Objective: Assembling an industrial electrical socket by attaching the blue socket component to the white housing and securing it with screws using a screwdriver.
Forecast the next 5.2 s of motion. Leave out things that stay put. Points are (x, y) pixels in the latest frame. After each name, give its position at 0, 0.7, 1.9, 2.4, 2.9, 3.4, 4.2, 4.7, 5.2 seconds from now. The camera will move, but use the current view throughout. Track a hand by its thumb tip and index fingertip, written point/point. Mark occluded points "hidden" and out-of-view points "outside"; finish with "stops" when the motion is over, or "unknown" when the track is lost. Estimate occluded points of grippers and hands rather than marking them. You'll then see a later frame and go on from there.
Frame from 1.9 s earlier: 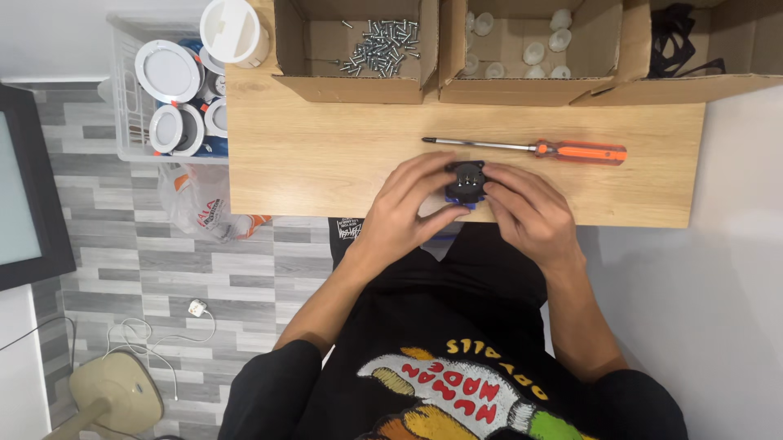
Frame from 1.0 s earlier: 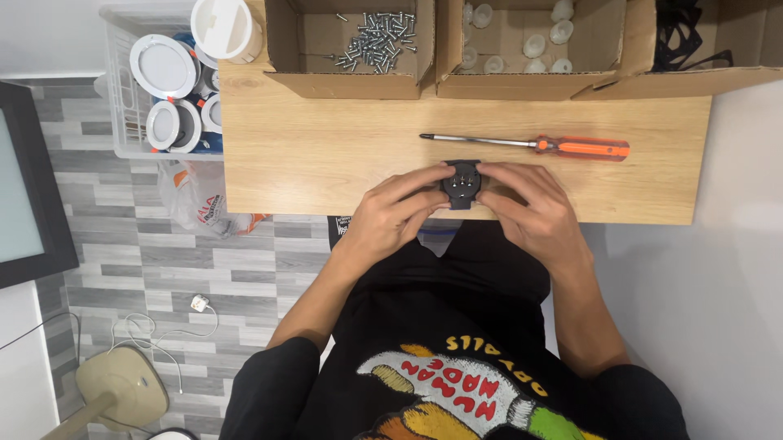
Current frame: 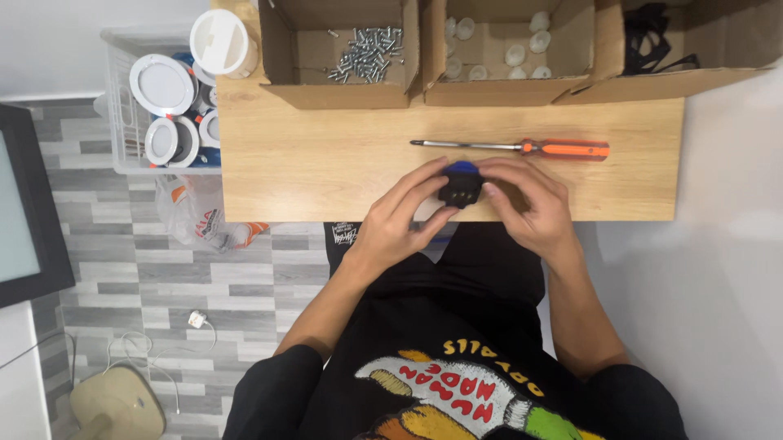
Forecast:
blue and black socket component: (461, 185) (474, 190) (453, 181) (453, 184) (447, 179) (416, 180) (390, 178) (429, 191) (460, 193)
white socket housing: hidden hidden hidden hidden outside (493, 193) (461, 196) (461, 189) (459, 196)
left hand: (457, 206)/(451, 177) (459, 199)/(466, 176) (460, 217)/(458, 156) (460, 222)/(457, 158) (456, 216)/(451, 154) (411, 202)/(410, 150) (398, 203)/(378, 148) (439, 227)/(416, 162) (473, 218)/(470, 170)
right hand: (483, 184)/(477, 168) (490, 180)/(493, 177) outside unknown

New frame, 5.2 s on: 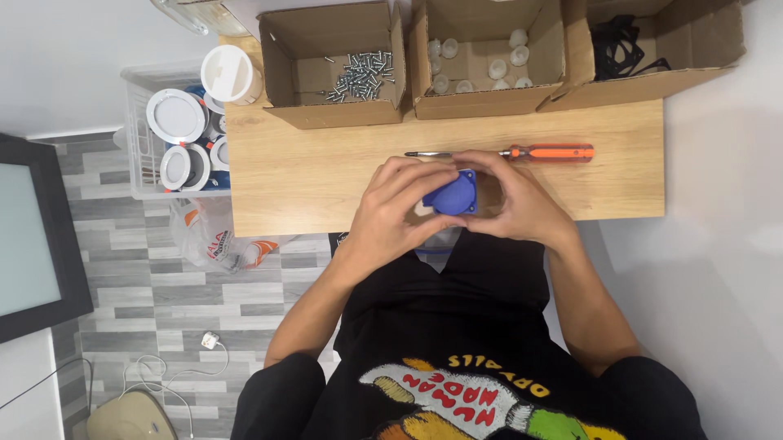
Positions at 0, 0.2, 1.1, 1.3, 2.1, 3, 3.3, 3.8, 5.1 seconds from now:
blue and black socket component: (453, 193) (454, 193) (455, 193) (456, 192) (456, 193) (437, 193) (420, 187) (419, 190) (436, 207)
white socket housing: (455, 198) (456, 198) (453, 200) (454, 197) (457, 198) (434, 199) (421, 196) (420, 195) (436, 209)
small white threaded plug: hidden hidden hidden hidden hidden hidden hidden (481, 60) (485, 200)
left hand: (467, 216)/(460, 170) (465, 216)/(462, 172) (466, 219)/(462, 177) (466, 220)/(462, 178) (467, 216)/(460, 180) (445, 214)/(432, 177) (441, 223)/(404, 176) (412, 220)/(420, 189) (449, 228)/(439, 191)
right hand: (457, 225)/(456, 157) (461, 224)/(454, 157) (462, 224)/(455, 160) (460, 221)/(454, 160) (477, 120)/(467, 70) (472, 62)/(472, 47) (479, 57)/(476, 52) (481, 76)/(490, 61) (486, 213)/(486, 189)

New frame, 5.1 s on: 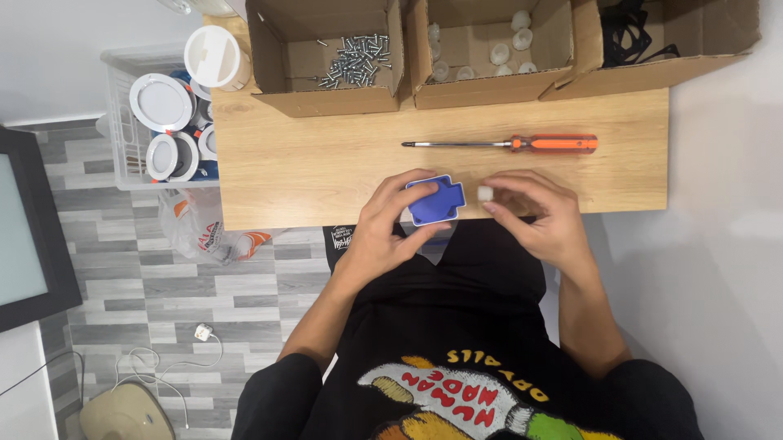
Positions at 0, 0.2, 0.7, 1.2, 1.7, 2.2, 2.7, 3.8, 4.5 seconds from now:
blue and black socket component: (434, 200) (436, 204) (439, 219) (441, 232) (440, 233) (446, 237) (423, 204) (433, 199) (424, 186)
white socket housing: (434, 203) (436, 205) (443, 203) (446, 209) (445, 209) (450, 209) (425, 188) (433, 203) (423, 192)
small white threaded plug: (485, 193) (474, 199) (474, 209) (477, 217) (475, 219) hidden hidden hidden hidden
orange-handled screwdriver: (511, 144) (511, 144) (511, 144) (511, 144) (511, 144) (511, 144) (511, 144) (421, 39) (380, 36)
left hand: (448, 223)/(438, 184) (449, 229)/(440, 190) (448, 237)/(446, 209) (446, 246)/(451, 227) (447, 245)/(448, 227) (453, 244)/(457, 236) (436, 217)/(432, 195) (448, 219)/(441, 178) (446, 212)/(427, 162)
right hand: (486, 206)/(486, 182) (478, 208)/(475, 188) (475, 217)/(472, 198) (473, 234)/(478, 202) (474, 223)/(471, 207) (484, 211)/(473, 222) (498, 182)/(502, 164) (469, 48)/(488, 29) (411, 42)/(419, 24)

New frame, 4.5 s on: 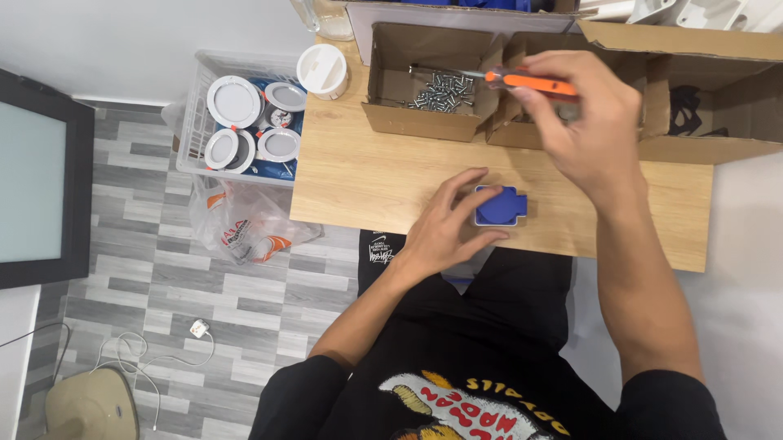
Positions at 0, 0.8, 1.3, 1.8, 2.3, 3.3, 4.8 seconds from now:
white socket housing: (498, 210) (506, 216) (506, 216) (506, 216) (506, 216) (506, 215) (507, 227)
orange-handled screwdriver: (494, 77) (646, 165) (636, 176) (637, 184) (654, 185) (607, 161) (589, 150)
small silver screw: (411, 68) (468, 132) (466, 146) (480, 163) (504, 187) (544, 202) (533, 229)
left hand: (504, 236)/(498, 188) (477, 139)/(466, 119) (472, 143)/(470, 138) (482, 162)/(481, 153) (510, 182)/(506, 176) (526, 242)/(520, 191) (526, 238)/(518, 193)
right hand: (520, 85)/(531, 73) (721, 177)/(757, 169) (700, 194)/(742, 180) (684, 205)/(760, 175) (716, 198)/outside (627, 155)/(661, 77) (562, 141)/(619, 98)

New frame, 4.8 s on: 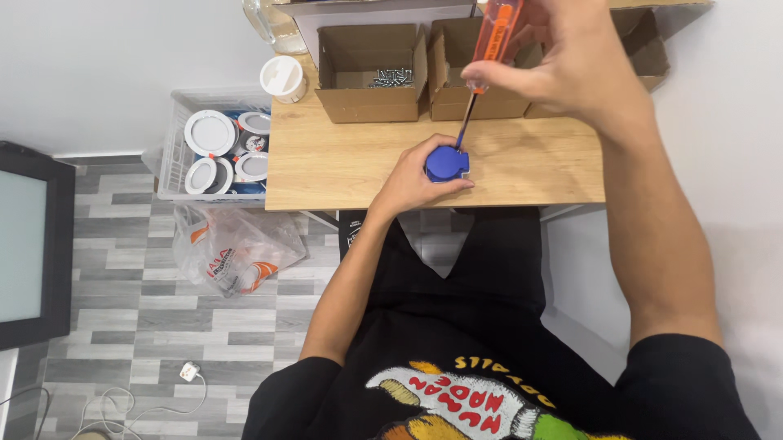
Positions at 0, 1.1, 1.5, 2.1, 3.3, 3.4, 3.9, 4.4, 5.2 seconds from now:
orange-handled screwdriver: (482, 71) (492, 93) (494, 110) (484, 107) (489, 108) (488, 100) (488, 83) (491, 109) (485, 107)
right hand: (462, 70)/(490, 24) (495, 102)/(490, 50) (462, 102)/(491, 65) (501, 112)/(475, 80) (514, 106)/(472, 91) (488, 112)/(480, 73) (456, 101)/(489, 38) (503, 115)/(485, 91) (428, 109)/(462, 76)

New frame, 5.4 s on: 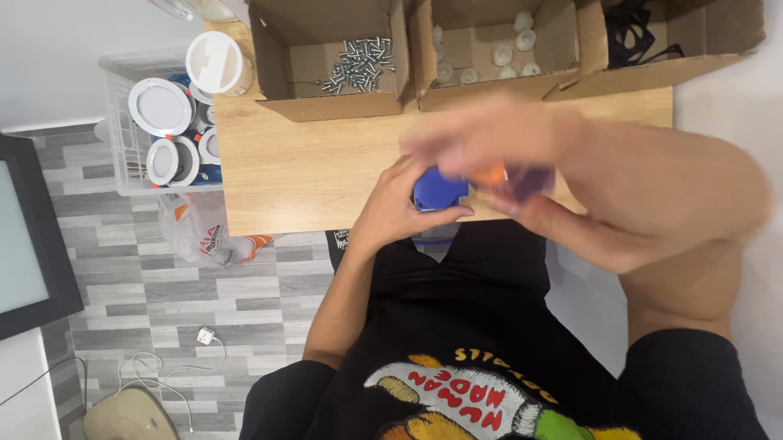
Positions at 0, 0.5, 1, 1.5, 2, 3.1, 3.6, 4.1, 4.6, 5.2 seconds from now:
blue and black socket component: (438, 189) (440, 188) (439, 188) (440, 187) (446, 184) (445, 169) (440, 173) stops
white socket housing: (438, 197) (441, 194) (439, 194) (440, 193) (447, 188) (445, 175) (439, 178) stops
orange-handled screwdriver: (499, 175) (498, 129) (484, 170) (492, 162) (582, 69) (433, 98) (540, 116) (575, 176) stops
small silver screw: hidden hidden hidden hidden hidden hidden (365, 99) (396, 155) (399, 155) (400, 169)
left hand: (468, 212)/(449, 168) (475, 207)/(455, 164) (472, 209)/(452, 164) (473, 206)/(454, 164) (480, 207)/(447, 160) (470, 195)/(445, 148) (407, 188)/(378, 156) (408, 156)/(395, 147) (407, 155)/(401, 150) (406, 169)/(407, 163)
right hand: (515, 184)/(461, 162) (462, 169)/(521, 78) (534, 168)/(479, 142) (385, 145)/(322, 19) (667, 76)/(635, 82) (476, 116)/(471, 103) (633, 136)/(618, 112) (654, 201)/(722, 182) (649, 200)/(714, 179) (651, 198)/(716, 154)

